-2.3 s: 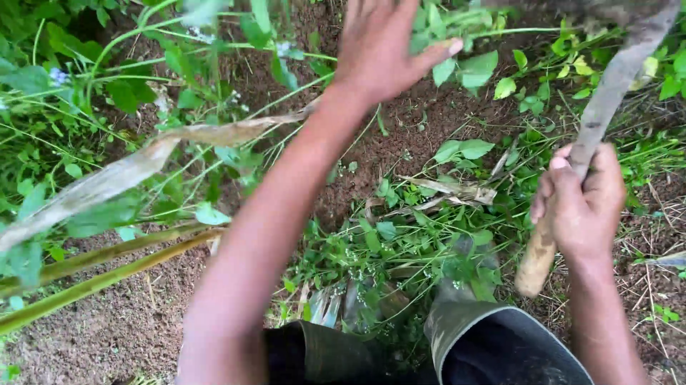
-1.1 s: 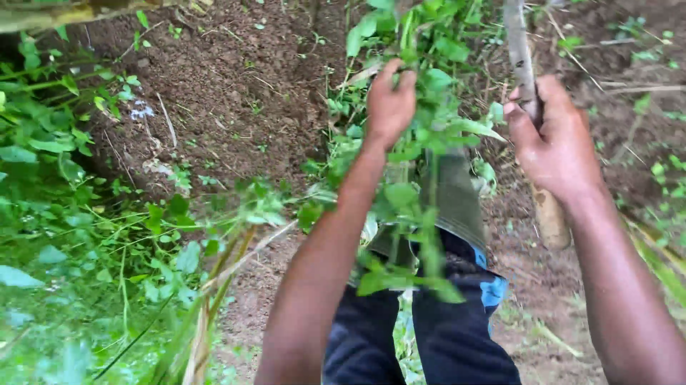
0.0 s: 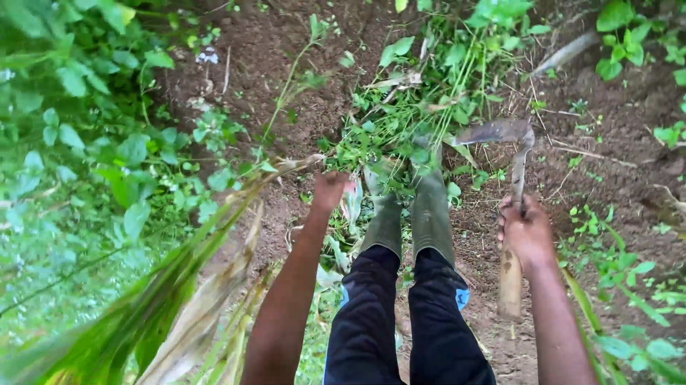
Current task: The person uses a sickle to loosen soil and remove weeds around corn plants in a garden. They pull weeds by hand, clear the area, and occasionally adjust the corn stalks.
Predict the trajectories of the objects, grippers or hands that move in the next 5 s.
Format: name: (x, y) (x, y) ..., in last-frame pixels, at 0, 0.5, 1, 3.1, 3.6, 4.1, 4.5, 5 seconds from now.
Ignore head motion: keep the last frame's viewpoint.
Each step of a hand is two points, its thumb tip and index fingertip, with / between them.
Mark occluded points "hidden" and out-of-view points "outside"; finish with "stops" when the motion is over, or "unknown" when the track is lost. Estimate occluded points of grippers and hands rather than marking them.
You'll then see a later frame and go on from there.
sickle with wooden handle: (518, 192) (506, 187) (446, 164) stops
green corn plant: (161, 294) (161, 294) (161, 294) hidden hidden (162, 214) (182, 212) (179, 206)
broad corn leaf with dry tip: hidden hidden hidden (254, 154) (389, 179) (399, 152) stops
dry brown corn leaf: hidden hidden hidden hidden hidden (271, 177) (249, 184) (282, 175)
left hand: (350, 174)/(351, 175) (378, 212)/(375, 219) (330, 298)/(332, 289) unknown
right hand: (509, 210)/(503, 205) (489, 211)/(498, 200) (405, 258)/(408, 232) (201, 214)/(168, 219) (312, 196)/(302, 188) (311, 192)/(307, 169) (242, 184)/(239, 191) (293, 188)/(289, 194)

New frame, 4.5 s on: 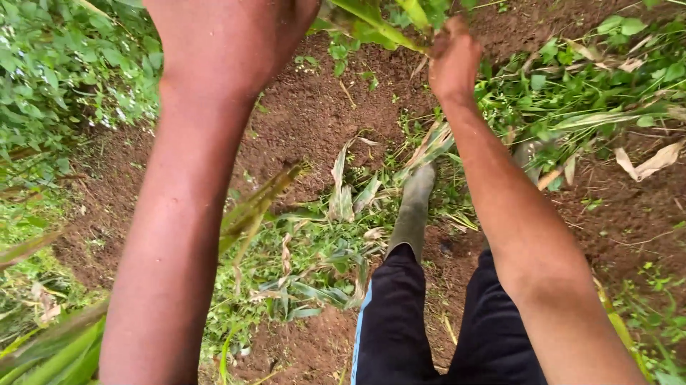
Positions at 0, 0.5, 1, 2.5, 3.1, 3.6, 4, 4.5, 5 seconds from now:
green corn plant: (348, 13) (359, 6) (408, 1) outside outside outside outside (332, 12) (303, 18)
dry brown corn leaf: (437, 45) (463, 63) (455, 86) (471, 71) (443, 86) (419, 99) (422, 82) (417, 84) (418, 89)
left hand: (285, 14)/(265, 0) outside outside outside outside outside (396, 25)/outside (443, 59)/(453, 15) (407, 48)/(392, 42)
right hand: (447, 36)/(433, 42) (477, 87)/(463, 91) (466, 112)/(452, 115) (486, 82)/(482, 85) (472, 32)/(456, 45) (460, 69)/(455, 81) (472, 59)/(460, 64) (470, 56)/(463, 65) (470, 58)/(467, 61)

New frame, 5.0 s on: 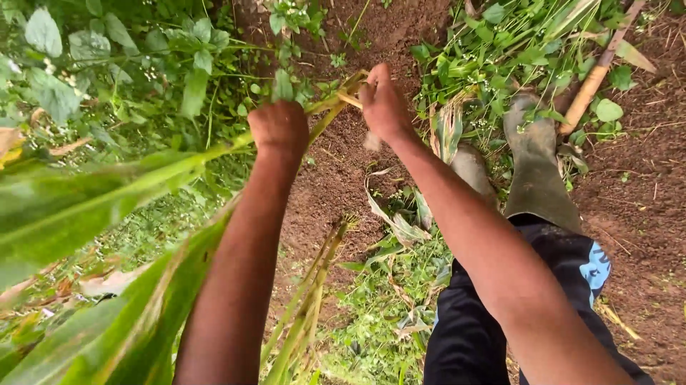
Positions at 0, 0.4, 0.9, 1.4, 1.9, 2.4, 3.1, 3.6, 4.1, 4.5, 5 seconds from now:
sickle with wooden handle: (608, 58) (608, 58) (608, 58) (608, 58) (608, 58) (608, 58) (608, 58) (608, 58) (608, 58) (623, 53) (670, 91)
green corn plant: (204, 187) (213, 229) (206, 239) (206, 233) (210, 215) (218, 199) (218, 197) (326, 128) stops
dry brown corn leaf: (367, 123) (361, 142) (343, 176) (516, 81) (521, 37) stops
left hand: (303, 128)/(289, 134) (310, 143)/(304, 144) (316, 143)/(311, 138) (303, 137)/(303, 116) (320, 122)/(317, 117) (324, 115)/(318, 114) (328, 109)/(321, 103) (458, 173)/(451, 161) (408, 180)/(404, 176) (439, 147)/(436, 139) (371, 148)/(376, 145)
right hand: (367, 85)/(367, 88) (348, 105)/(346, 122) (338, 132)/(330, 153) (436, 96)/(449, 56) (500, 125)/(487, 104) (520, 166)/(507, 156) (524, 172)/(513, 163) (625, 152)/(614, 141) (592, 83)/(618, 89) (610, 72)/(624, 63) (655, 74)/(683, 67)

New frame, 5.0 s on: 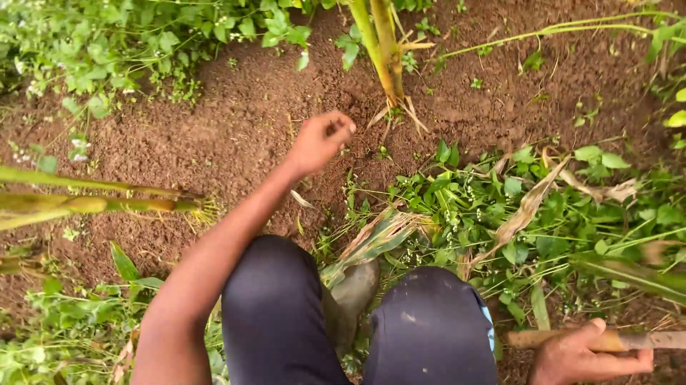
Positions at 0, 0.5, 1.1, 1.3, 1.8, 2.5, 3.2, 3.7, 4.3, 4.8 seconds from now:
sickle with wooden handle: (632, 340) (551, 193) (569, 204) (515, 174) (368, 98) (305, 86) (317, 60) (328, 62) (325, 54) (314, 42)
bunch of thin flowering weeds: hidden hidden hidden (282, 19) (242, 15) (249, 68) (242, 86) (245, 80) (242, 74) (247, 86)
left hand: (352, 133)/(356, 137) (298, 166)/(287, 148) (344, 135)/(351, 108) (323, 75)/(346, 37) (279, 35)/(253, 10) (279, 54)/(278, 70) (256, 80)/(264, 88) (267, 77)/(249, 57) (263, 52)/(236, 11) (254, 66)/(252, 68)
right hand: (602, 323)/(634, 334) (550, 215)/(562, 203) (566, 228)/(578, 235) (515, 212)/(533, 210) (384, 131)/(393, 130) (320, 106)/(323, 105) (326, 80)/(322, 78) (337, 87)/(335, 83) (333, 81)/(331, 77) (320, 69)/(317, 64)

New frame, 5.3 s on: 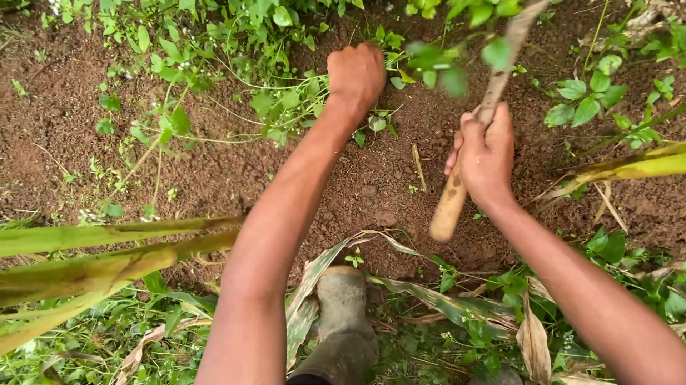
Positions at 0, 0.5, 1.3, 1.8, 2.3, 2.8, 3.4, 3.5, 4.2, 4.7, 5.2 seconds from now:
sickle with wooden handle: (493, 96) (522, 99) (524, 138) (558, 194) (645, 236) (606, 206) (528, 170) (512, 161) (561, 258) stops
green corn plant: (638, 166) (638, 166) (638, 166) (638, 166) (638, 166) (638, 166) (638, 166) (638, 166) (638, 166) outside outside
bunch of thin flowering weeds: (327, 91) (348, 113) (342, 132) (340, 204) (216, 334) (228, 365) (228, 365) (228, 365) hidden hidden hidden
left hand: (373, 57)/(358, 77) (400, 95)/(392, 100) (365, 122)/(371, 108) (367, 198)/(353, 185) (223, 340)/(215, 347) (278, 373)/(257, 329) (374, 343)/(367, 309) (359, 331)/(356, 301) unknown
right hand: (464, 125)/(463, 122) (492, 128)/(490, 123) (501, 169)/(499, 168) (559, 253)/(565, 258) (675, 341)/outside (644, 313)/(657, 320) (534, 245)/(541, 233) (515, 238)/(523, 227) outside unknown

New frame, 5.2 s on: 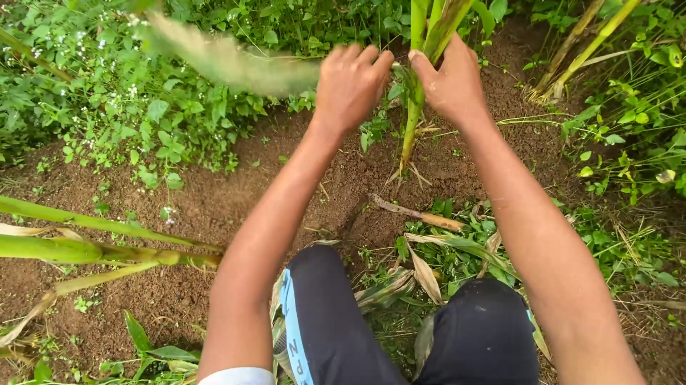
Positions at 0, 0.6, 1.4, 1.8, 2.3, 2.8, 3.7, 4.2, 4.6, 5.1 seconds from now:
green corn plant: (423, 53) (421, 55) (412, 45) (419, 53) (407, 63) (411, 69) (410, 85) (408, 128) stops
narrow green corn leaf: (252, 66) (349, 172) (379, 238) (379, 238) (379, 238) (379, 238) (379, 238) (379, 238) (379, 238) (446, 199)
wavy green corn leaf: hidden (458, 13) (458, 13) (483, 16) (581, 132) (546, 125) (529, 225) (485, 189) (480, 178) (517, 203)
left hand: (386, 59)/(388, 58) (355, 152)/(360, 157) (402, 156)/(384, 123) (420, 83)/(422, 62) (413, 77)/(412, 63) (412, 81)/(415, 65) (404, 98)/(397, 49) (352, 179)/(352, 173) (348, 186)/(352, 181) (429, 218)/(427, 188)
right hand: (411, 53)/(421, 46) (412, 57)/(421, 27) (407, 62)/(429, 24) (444, 20)/(450, 17) (454, 83)/(435, 104) (433, 63)/(431, 70) (437, 160)/(434, 164) (389, 210)/(380, 202) (403, 199)/(389, 193) (515, 216)/(505, 204)

